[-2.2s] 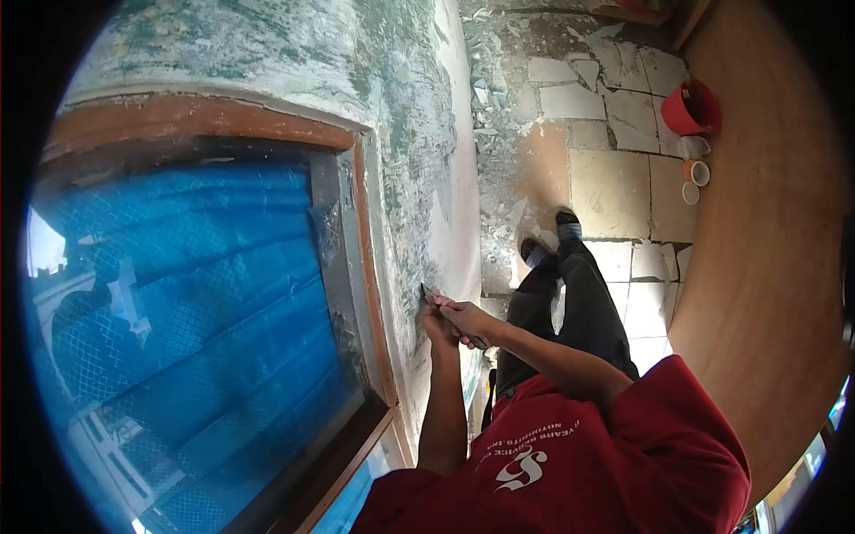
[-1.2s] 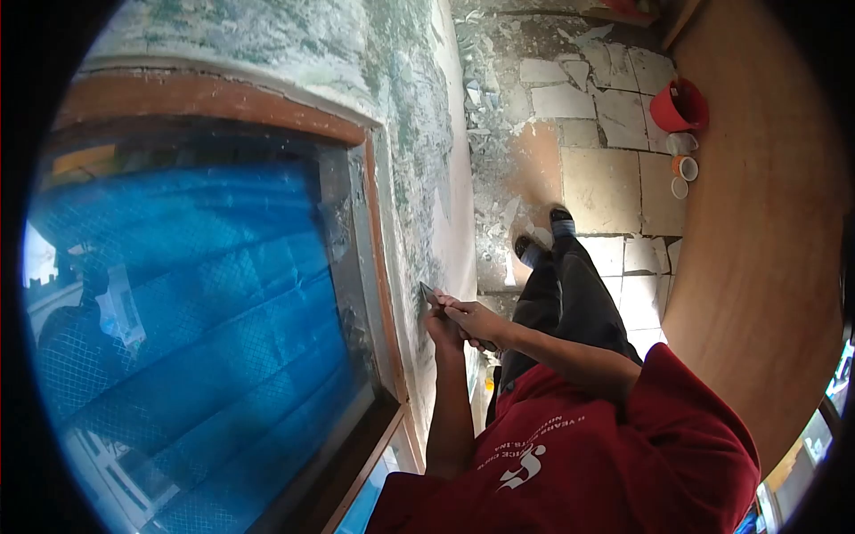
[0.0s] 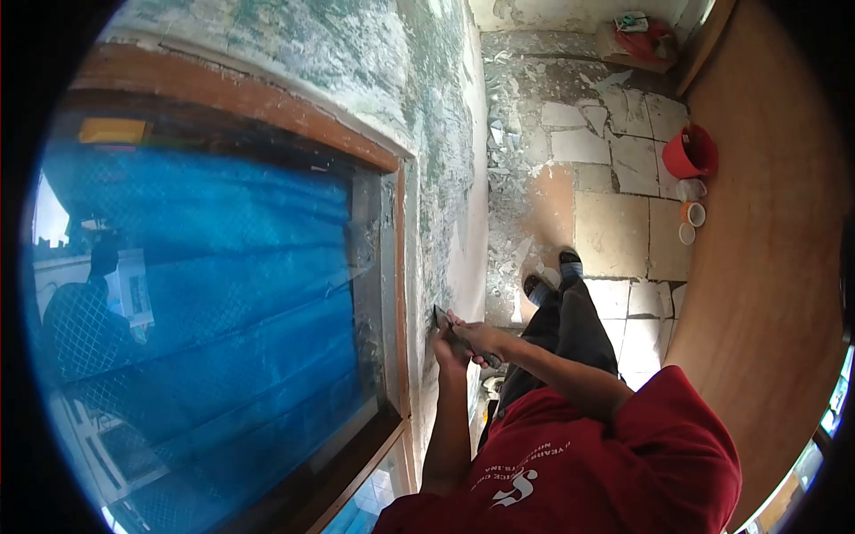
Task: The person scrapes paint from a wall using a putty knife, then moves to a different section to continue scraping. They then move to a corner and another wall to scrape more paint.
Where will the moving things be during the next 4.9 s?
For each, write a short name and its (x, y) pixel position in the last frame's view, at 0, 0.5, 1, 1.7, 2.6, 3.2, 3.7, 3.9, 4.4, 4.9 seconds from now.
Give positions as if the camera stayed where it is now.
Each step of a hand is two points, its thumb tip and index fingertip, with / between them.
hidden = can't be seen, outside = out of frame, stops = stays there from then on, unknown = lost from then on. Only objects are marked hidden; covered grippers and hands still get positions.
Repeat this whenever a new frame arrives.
putty knife: (460, 336) (464, 334) (463, 289) (574, 128) outside outside outside outside outside outside
left hand: (441, 321)/(452, 311) (446, 321)/(445, 313) (450, 276)/(467, 278) (556, 119)/(572, 124) outside outside outside outside outside outside
right hand: (454, 327)/(446, 327) (468, 334)/(471, 350) (471, 299)/(480, 312) (595, 131)/(585, 126) outside outside outside outside outside outside

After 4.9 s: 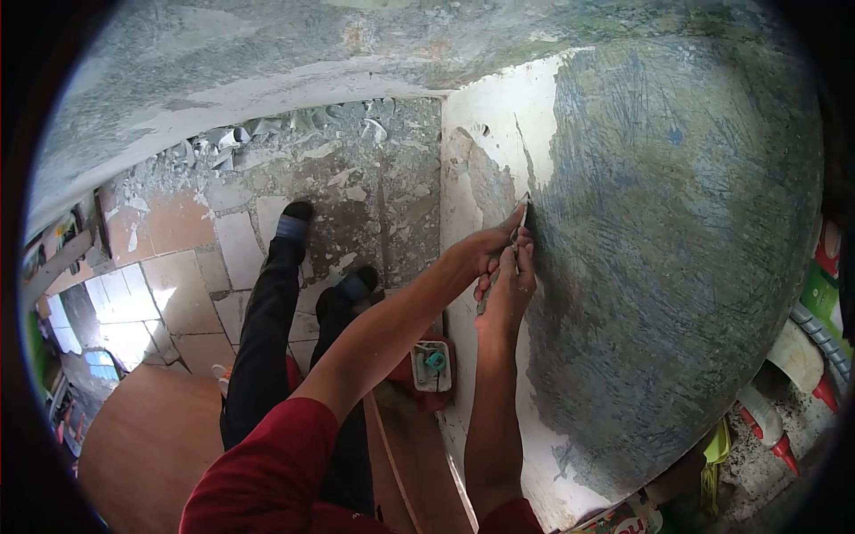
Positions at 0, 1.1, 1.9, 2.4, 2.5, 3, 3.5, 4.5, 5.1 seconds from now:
putty knife: (509, 248) (508, 269) (503, 256) (499, 265) (494, 249) (497, 263) (492, 244) (495, 252) (498, 237)
left hand: (515, 205)/(517, 235) (533, 246)/(523, 243) (525, 235)/(515, 234) (526, 253)/(518, 246) (518, 227)/(509, 232) (519, 240)/(509, 238) (511, 223)/(504, 226) (517, 233)/(508, 238) (521, 214)/(511, 224)
right hand: (512, 248)/(509, 235) (510, 273)/(503, 258) (497, 258)/(495, 247) (498, 268)/(494, 254) (497, 252)/(491, 239) (495, 263)/(486, 251) (488, 247)/(479, 239) (491, 256)/(480, 253) (503, 236)/(489, 235)

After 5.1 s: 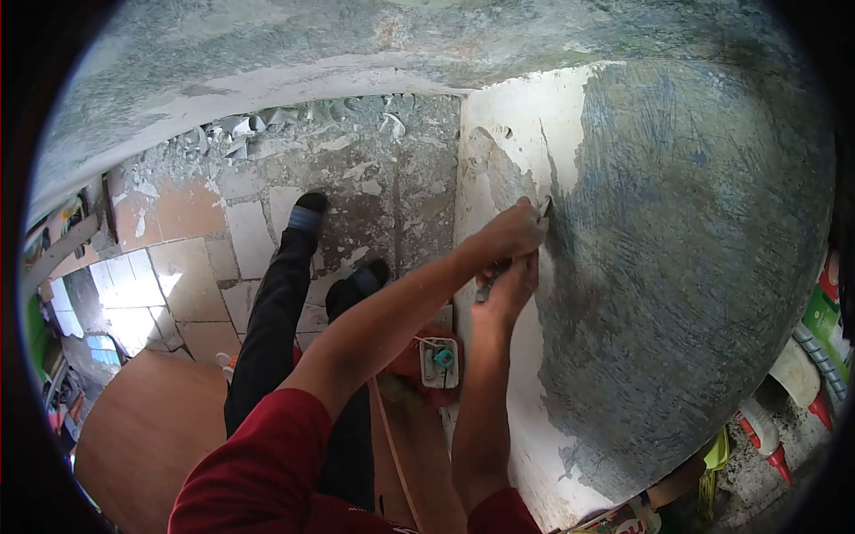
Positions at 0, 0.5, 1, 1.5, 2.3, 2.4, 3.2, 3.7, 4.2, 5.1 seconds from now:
putty knife: (521, 242) (528, 261) (524, 238) (521, 268) (520, 231) (517, 233) (514, 244) (531, 265) (559, 262) (549, 243)
left hand: (543, 220)/(531, 228) (555, 236)/(542, 244) (551, 220)/(537, 232) (545, 251)/(538, 246) (543, 213)/(531, 222) (539, 215)/(529, 224) (535, 225)/(526, 231) (558, 229)/(546, 234) (567, 206)/(568, 241) (567, 183)/(569, 219)
right hand: (528, 242)/(514, 240) (530, 258)/(520, 254) (532, 231)/(520, 228) (524, 268)/(508, 269) (528, 227)/(514, 221) (515, 235)/(506, 229) (520, 243)/(510, 239) (540, 260)/(529, 249) (570, 264)/(571, 242) (560, 237)/(559, 222)

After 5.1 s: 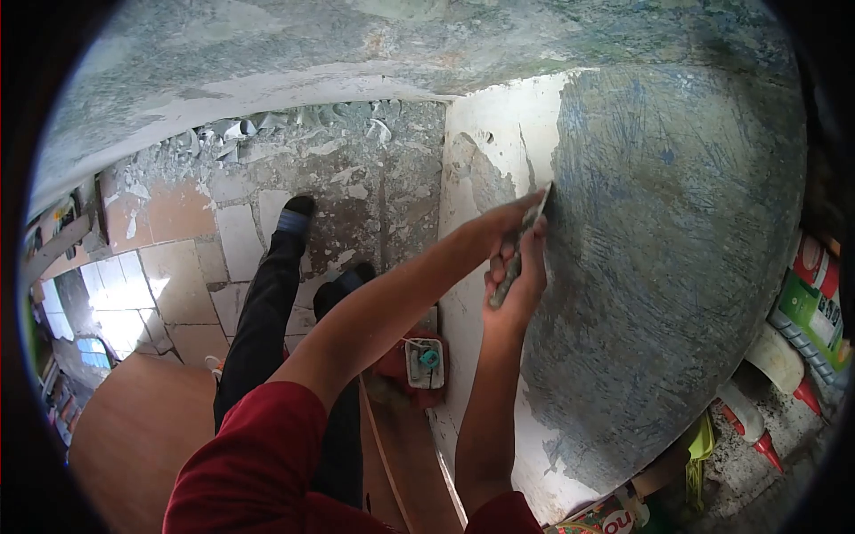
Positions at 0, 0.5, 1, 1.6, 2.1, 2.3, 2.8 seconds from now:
putty knife: (525, 240) (526, 294) (538, 255) (537, 233) (530, 251) (524, 257) (516, 265)
left hand: (543, 184)/(545, 218) (538, 246)/(547, 270) (548, 203)/(550, 241) (543, 190)/(545, 225) (538, 207)/(539, 247) (537, 208)/(536, 247) (528, 217)/(528, 255)
right hand: (534, 234)/(534, 220) (527, 315)/(534, 287) (531, 262)/(546, 238) (528, 233)/(542, 217) (521, 252)/(534, 233) (515, 258)/(531, 239) (508, 266)/(519, 250)

